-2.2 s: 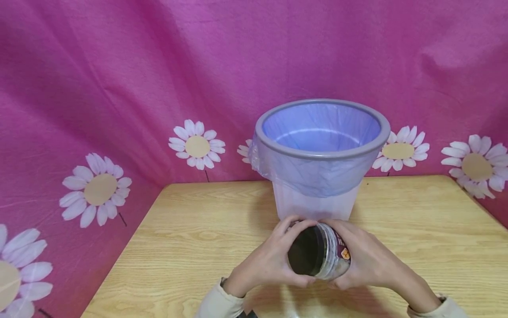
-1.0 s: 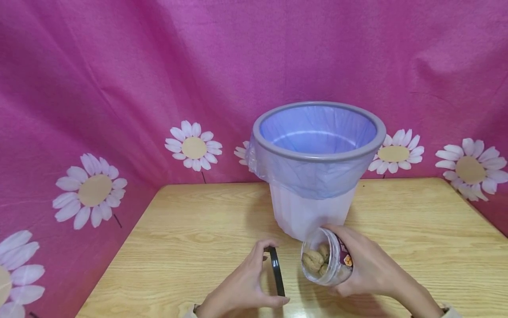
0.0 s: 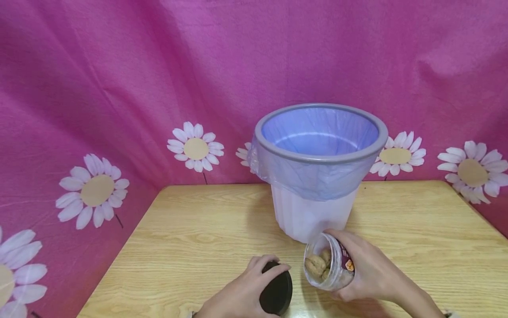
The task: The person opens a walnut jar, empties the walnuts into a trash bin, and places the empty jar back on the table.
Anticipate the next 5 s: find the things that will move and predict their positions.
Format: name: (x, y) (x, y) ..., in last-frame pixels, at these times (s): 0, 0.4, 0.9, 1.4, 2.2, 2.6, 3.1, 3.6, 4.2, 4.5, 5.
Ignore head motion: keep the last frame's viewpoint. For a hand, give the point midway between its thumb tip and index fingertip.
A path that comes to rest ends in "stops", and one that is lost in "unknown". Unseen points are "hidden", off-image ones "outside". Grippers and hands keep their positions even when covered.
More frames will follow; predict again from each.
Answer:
clear plastic jar with maroon label: (330, 262) (331, 263) (330, 263) (333, 264) (340, 266) (341, 266) (342, 266) (342, 265) (343, 264) (346, 258) (359, 223)
round black jar lid: (275, 289) (281, 294) (282, 300) (285, 302) (280, 303) stops
bunch of walnuts: (318, 265) (319, 266) (319, 267) (321, 267) (328, 268) (329, 268) (330, 268) (330, 268) (331, 267) (334, 260) (344, 224)
left hand: (289, 286) (293, 293) (294, 302) (297, 303) (275, 211) (263, 156) (267, 140) (267, 139) (265, 143) stops
right hand: (327, 258) (328, 258) (328, 259) (331, 260) (338, 261) (338, 261) (340, 262) (340, 261) (341, 261) (345, 254) (352, 225)

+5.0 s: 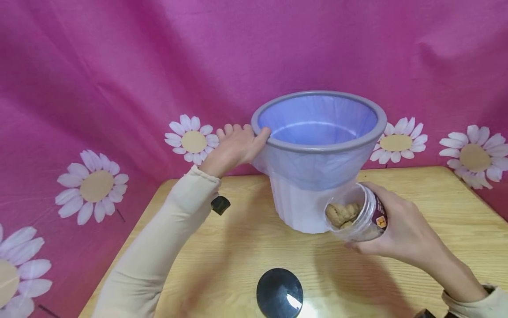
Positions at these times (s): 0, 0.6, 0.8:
clear plastic jar with maroon label: (357, 213) (379, 172) (389, 167)
bunch of walnuts: (342, 215) (358, 174) (366, 169)
right hand: (350, 215) (371, 176) (384, 173)

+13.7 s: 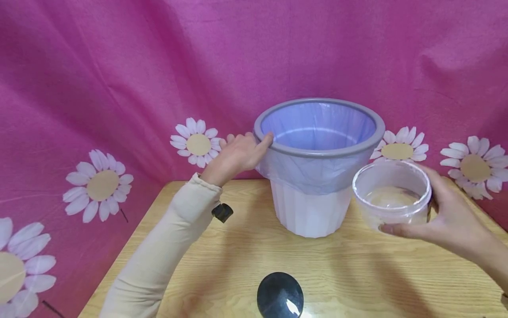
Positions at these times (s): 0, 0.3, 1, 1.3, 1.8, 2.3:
clear plastic jar with maroon label: (393, 199) (388, 223) (370, 250) (359, 260) (345, 277) (344, 284)
right hand: (389, 196) (383, 219) (368, 244) (355, 252) (343, 269) (344, 275)

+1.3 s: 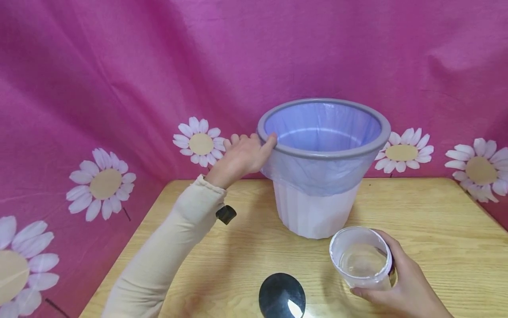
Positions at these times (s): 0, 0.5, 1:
clear plastic jar with maroon label: (362, 262) (347, 279) (347, 286)
right hand: (359, 254) (346, 272) (346, 278)

